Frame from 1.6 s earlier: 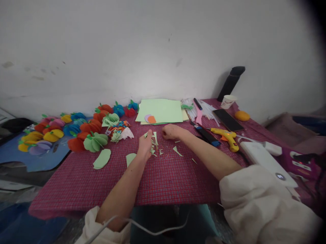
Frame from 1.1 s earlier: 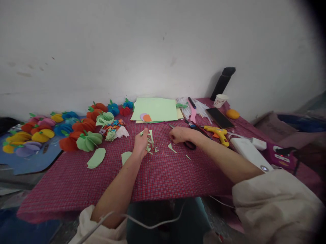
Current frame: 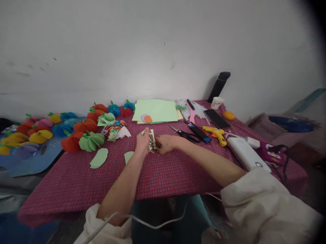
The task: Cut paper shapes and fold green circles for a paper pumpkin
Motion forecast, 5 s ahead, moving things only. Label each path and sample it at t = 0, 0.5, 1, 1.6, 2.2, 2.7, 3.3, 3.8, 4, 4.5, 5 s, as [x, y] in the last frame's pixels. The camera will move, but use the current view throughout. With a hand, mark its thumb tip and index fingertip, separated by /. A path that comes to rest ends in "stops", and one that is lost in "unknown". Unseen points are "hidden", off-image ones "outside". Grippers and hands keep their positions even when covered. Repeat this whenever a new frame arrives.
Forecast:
right hand: [160, 153]/[157, 146] [170, 147]/[168, 149] [190, 156]/[190, 156] [161, 142]/[161, 141] [158, 148]/[157, 148] [150, 147]/[151, 141] [164, 142]/[161, 139] [161, 142]/[159, 143] [154, 142]/[153, 141] [156, 145]/[154, 144] [163, 140]/[162, 138]

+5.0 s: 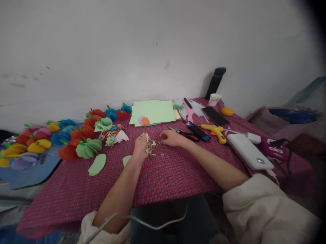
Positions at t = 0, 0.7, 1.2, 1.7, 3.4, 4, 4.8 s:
bunch of light green paper scraps: [150, 144] [146, 144] [146, 144] [144, 144] [142, 143] [145, 144] [149, 146]
left hand: [149, 134]/[146, 139] [147, 132]/[143, 139] [145, 131]/[141, 138] [143, 130]/[140, 138] [141, 130]/[138, 138] [145, 132]/[141, 139] unknown
right hand: [161, 142]/[161, 139] [157, 148]/[155, 148] [163, 154]/[162, 156] [153, 148]/[152, 147] [148, 151]/[149, 149] [153, 142]/[150, 144] [156, 141]/[149, 140]

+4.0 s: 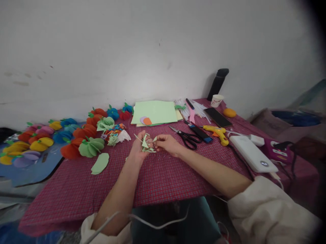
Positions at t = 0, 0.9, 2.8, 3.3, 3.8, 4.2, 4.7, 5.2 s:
bunch of light green paper scraps: [147, 144] [151, 146] hidden [147, 152] [154, 143] [154, 147] [157, 138] hidden

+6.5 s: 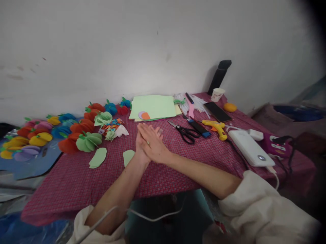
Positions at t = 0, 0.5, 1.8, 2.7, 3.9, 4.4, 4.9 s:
bunch of light green paper scraps: hidden hidden [140, 135] [139, 138] [150, 139] stops

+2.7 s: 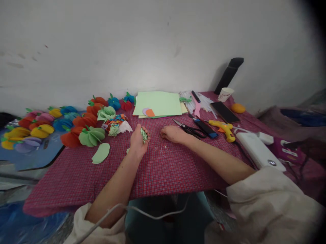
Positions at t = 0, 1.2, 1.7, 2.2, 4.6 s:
bunch of light green paper scraps: [144, 136] [155, 137] [155, 135] [153, 134] hidden
left hand: [140, 124]/[144, 129] [154, 126]/[155, 127] [153, 127]/[156, 129] [153, 128]/[154, 129] [134, 122]/[148, 117]
right hand: [163, 136]/[163, 137] [154, 134]/[152, 134] [156, 140]/[153, 132] [155, 140]/[156, 139] [138, 132]/[138, 122]

